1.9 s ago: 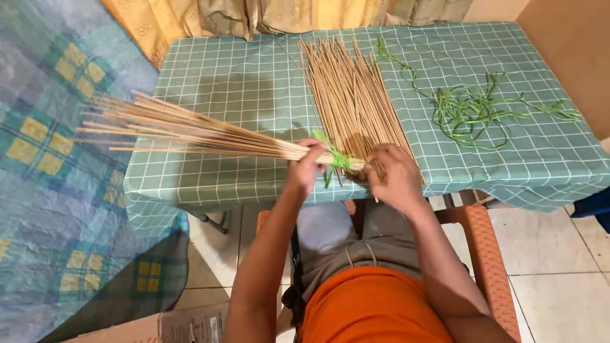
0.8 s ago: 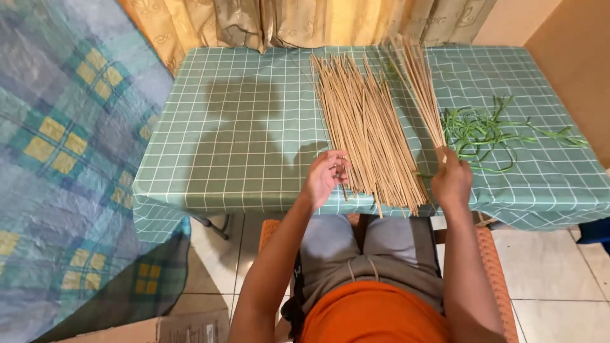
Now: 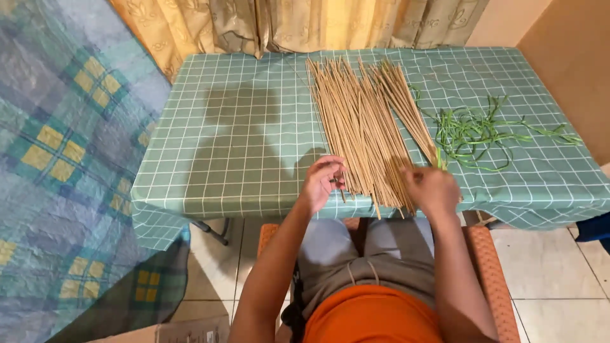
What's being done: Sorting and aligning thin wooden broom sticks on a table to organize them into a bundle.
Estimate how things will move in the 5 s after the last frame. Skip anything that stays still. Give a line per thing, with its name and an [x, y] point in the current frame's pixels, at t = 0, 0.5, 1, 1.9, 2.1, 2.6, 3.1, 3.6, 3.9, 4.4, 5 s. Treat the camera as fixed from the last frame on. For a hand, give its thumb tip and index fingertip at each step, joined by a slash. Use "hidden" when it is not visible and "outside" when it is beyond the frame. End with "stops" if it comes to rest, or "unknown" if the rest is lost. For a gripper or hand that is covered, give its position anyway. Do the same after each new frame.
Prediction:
untied bunch of thin wooden sticks: hidden hidden hidden [311, 142] [301, 128] [320, 126] [323, 125] [327, 121] [312, 121] [316, 119] [317, 118]
left hand: [337, 165]/[341, 159] [336, 163]/[340, 158] [338, 164]/[342, 164] [336, 156]/[351, 160] [328, 152]/[337, 164] [329, 152]/[340, 149] [335, 153]/[345, 153] [339, 153]/[350, 151] [332, 150]/[337, 152] stops
right hand: [404, 172]/[409, 178] [397, 180]/[399, 179] [415, 161]/[415, 160] [350, 189]/[346, 192] [338, 200]/[337, 193] [385, 183]/[394, 173] [405, 165]/[406, 167] [341, 180]/[346, 181] [349, 208]/[343, 191] [381, 185]/[394, 178] [417, 161]/[413, 163]

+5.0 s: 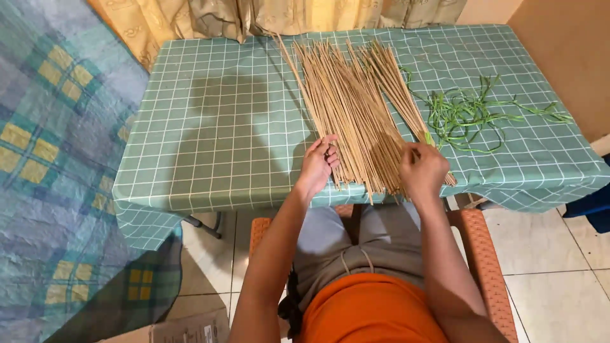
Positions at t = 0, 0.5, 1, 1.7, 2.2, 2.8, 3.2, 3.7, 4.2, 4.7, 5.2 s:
untied bunch of thin wooden sticks: [307, 105] [313, 114] [302, 107] [303, 107] [308, 107] [309, 101] [317, 105] [315, 108] [317, 115] [311, 113] [328, 110]
left hand: [326, 139]/[336, 137] [333, 144]/[341, 144] [327, 142]/[336, 135] [317, 132]/[324, 147] [333, 131]/[340, 143] [332, 137]/[356, 151] [336, 144]/[348, 151] [329, 144]/[336, 149] [342, 146]/[352, 153] [317, 141]/[335, 155] [336, 148]/[349, 165]
right hand: [410, 146]/[407, 149] [400, 144]/[399, 148] [344, 177]/[344, 170] [384, 143]/[387, 140] [336, 182]/[338, 165] [380, 182]/[371, 171] [384, 162]/[389, 156] [408, 163]/[409, 164] [373, 187]/[368, 187] [349, 222]/[350, 196] [353, 206]/[360, 195]

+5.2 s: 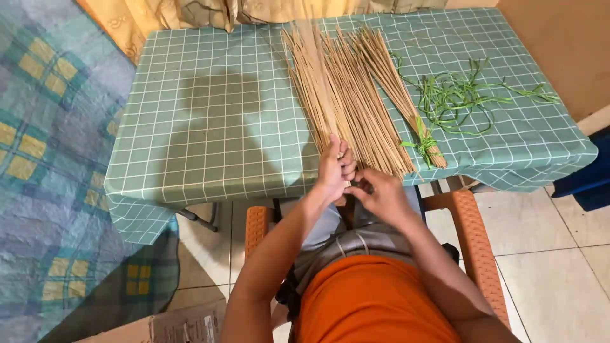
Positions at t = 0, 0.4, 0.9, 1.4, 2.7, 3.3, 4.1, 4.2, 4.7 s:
untied bunch of thin wooden sticks: [322, 95] [306, 92] [306, 91] [320, 85] [313, 92] [308, 83] [321, 92] [328, 90] [313, 99]
left hand: [331, 133]/[345, 151] [318, 134]/[331, 151] [317, 132]/[331, 145] [332, 128]/[347, 145] [316, 129]/[330, 151] [314, 131]/[328, 152] [329, 131]/[348, 145] [336, 130]/[357, 143] [322, 129]/[336, 137]
right hand: [349, 191]/[356, 180] [396, 169]/[406, 166] [423, 147]/[425, 146] [341, 189]/[345, 193] [360, 173]/[370, 171] [394, 170]/[401, 160] [383, 166]/[386, 175] [362, 176]/[364, 183] [339, 187]/[340, 187]

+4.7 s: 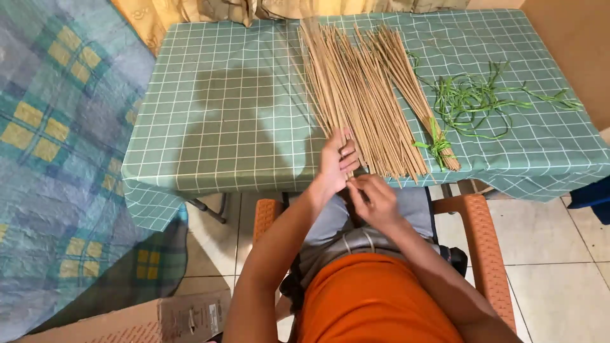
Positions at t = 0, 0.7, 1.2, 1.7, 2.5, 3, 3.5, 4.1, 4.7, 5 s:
untied bunch of thin wooden sticks: [327, 95] [328, 90] [330, 82] [327, 80] [340, 82] [337, 88] [316, 95] [317, 84] [314, 84] [327, 94]
left hand: [333, 125]/[347, 134] [333, 127]/[351, 143] [331, 127]/[343, 145] [328, 128]/[342, 145] [349, 129]/[362, 146] [356, 132]/[360, 148] [316, 121]/[338, 135] [321, 124]/[338, 145] [319, 126]/[335, 144] [328, 126]/[349, 143]
right hand: [348, 184]/[349, 184] [354, 192]/[361, 176] [407, 163]/[421, 160] [429, 153]/[428, 151] [354, 186]/[356, 191] [356, 189]/[357, 193] [354, 202]/[351, 176] [381, 174]/[399, 164] [412, 157]/[409, 158] [404, 166]/[402, 170]

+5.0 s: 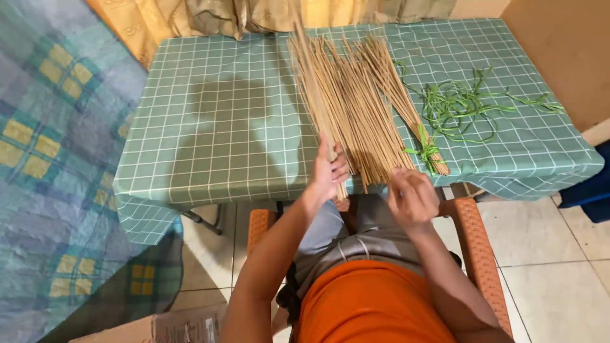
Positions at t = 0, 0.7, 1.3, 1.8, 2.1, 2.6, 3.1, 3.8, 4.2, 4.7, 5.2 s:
untied bunch of thin wooden sticks: [316, 103] [298, 103] [308, 101] [305, 98] [294, 99] [295, 97] [300, 101] [317, 101] [298, 105] [309, 99] [308, 103]
left hand: [318, 134]/[339, 150] [322, 132]/[343, 138] [302, 134]/[332, 150] [309, 135]/[332, 153] [304, 135]/[324, 152] [304, 136]/[324, 153] [306, 135]/[328, 151] [339, 134]/[349, 150] [305, 128]/[324, 150] [339, 136]/[336, 167] [335, 136]/[332, 161]
right hand: [394, 171]/[391, 175] [349, 190]/[343, 189] [350, 198]/[354, 183] [343, 200]/[347, 185] [382, 178]/[397, 167] [401, 166]/[401, 164] [405, 158]/[403, 163] [345, 191]/[346, 193] [341, 204]/[345, 182] [342, 207]/[344, 187] [389, 173]/[400, 165]

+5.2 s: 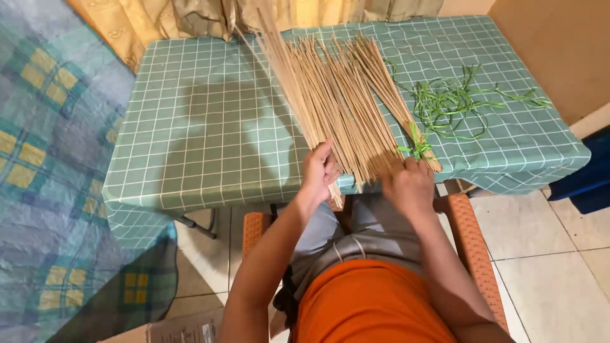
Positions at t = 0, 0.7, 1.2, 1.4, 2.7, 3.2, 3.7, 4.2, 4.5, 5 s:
untied bunch of thin wooden sticks: [299, 105] [299, 96] [319, 98] [323, 95] [294, 95] [284, 92] [282, 94] [319, 89] [337, 91] [332, 97]
single thin wooden stick: hidden hidden hidden hidden hidden hidden hidden [396, 86] [344, 100] hidden
left hand: [328, 137]/[325, 163] [328, 138]/[322, 160] [345, 140]/[348, 153] [343, 138]/[343, 161] [327, 142]/[342, 164] [289, 136]/[314, 155] [288, 136]/[313, 155] [312, 139]/[333, 162] [341, 147]/[349, 166] [347, 146]/[343, 167]
right hand: [383, 173]/[393, 164] [410, 154]/[411, 154] [350, 193]/[354, 197] [341, 191]/[341, 197] [340, 188]/[336, 181] [388, 173]/[397, 168] [405, 176]/[404, 164] [370, 175]/[368, 170] [351, 190]/[348, 184] [338, 200]/[339, 194]

